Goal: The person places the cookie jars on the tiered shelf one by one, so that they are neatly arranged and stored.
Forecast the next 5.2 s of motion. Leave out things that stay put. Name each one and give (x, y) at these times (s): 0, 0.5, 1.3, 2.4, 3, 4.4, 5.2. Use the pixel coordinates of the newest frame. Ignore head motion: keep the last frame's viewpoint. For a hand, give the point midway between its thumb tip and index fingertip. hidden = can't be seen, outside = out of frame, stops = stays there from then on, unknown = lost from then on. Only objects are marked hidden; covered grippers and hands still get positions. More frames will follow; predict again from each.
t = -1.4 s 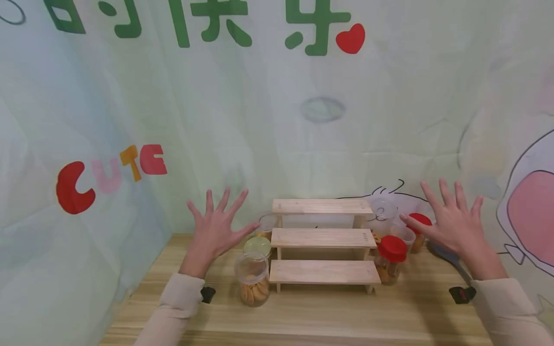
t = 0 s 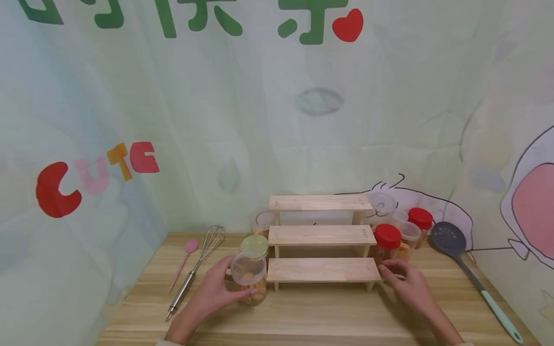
wide clear cookie jar: (249, 280) (249, 259) (295, 214) (348, 184) (356, 183) (351, 184) (351, 184)
left hand: (243, 271) (242, 254) (288, 209) (336, 181) (339, 193) (260, 222) (247, 247)

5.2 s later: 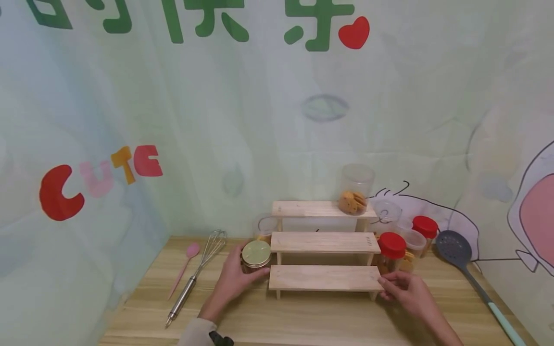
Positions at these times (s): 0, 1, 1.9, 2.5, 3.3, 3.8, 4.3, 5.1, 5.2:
gold-lidded cookie jar: (256, 259) (254, 259) (247, 234) (285, 211) (322, 193) stops
left hand: (249, 253) (248, 257) (241, 232) (278, 210) (311, 193) (311, 200) (295, 209) (253, 218) (252, 219)

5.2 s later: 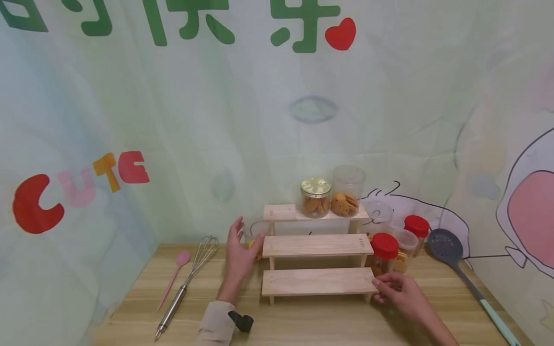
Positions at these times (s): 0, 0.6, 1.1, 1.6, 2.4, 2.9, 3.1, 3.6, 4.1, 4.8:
wide clear cookie jar: (255, 240) (252, 240) (248, 246) (247, 248) (241, 235) (246, 208) (256, 202) (279, 198) (281, 195) (282, 194)
left hand: (243, 224) (242, 227) (236, 233) (238, 244) (232, 229) (237, 204) (247, 198) (267, 191) (269, 200) (271, 204)

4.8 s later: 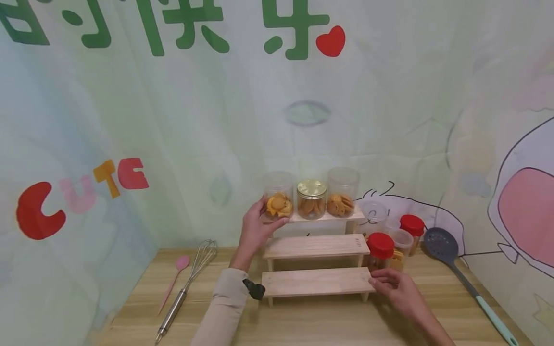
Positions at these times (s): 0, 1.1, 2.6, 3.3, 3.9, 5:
red-lidded cookie jar: (378, 254) (378, 255) (387, 242) (333, 237) (298, 229) (296, 228)
left hand: (268, 207) (257, 270) stops
right hand: (358, 276) (371, 241) (375, 223) (324, 219) (287, 213) (301, 215)

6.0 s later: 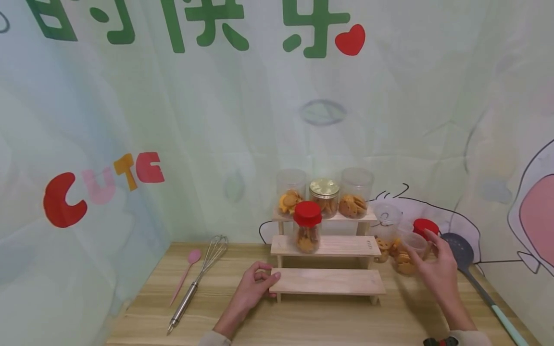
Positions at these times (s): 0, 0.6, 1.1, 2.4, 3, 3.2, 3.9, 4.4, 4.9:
slim cookie jar with translucent lid: (409, 255) (410, 253) (409, 254) (388, 235) (341, 230) (334, 229) (328, 227) stops
right hand: (401, 237) (401, 243) (402, 242) (383, 218) (333, 217) (325, 216) (318, 214) (337, 227) (382, 234)

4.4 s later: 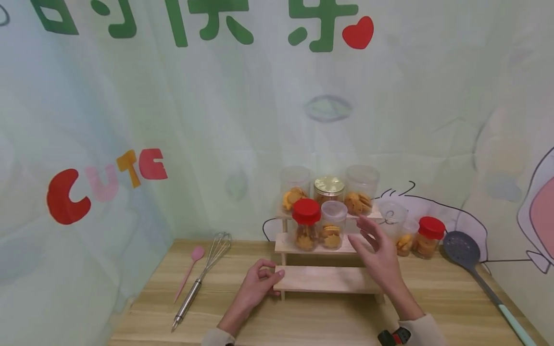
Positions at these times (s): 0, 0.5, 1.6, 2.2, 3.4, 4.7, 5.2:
red-lidded cookie jar: (428, 237) (428, 237) (429, 238) (430, 238) (434, 244) (379, 229) (361, 227)
right hand: (342, 225) (388, 233) (422, 226) (421, 228) (424, 232) (369, 215) (352, 214)

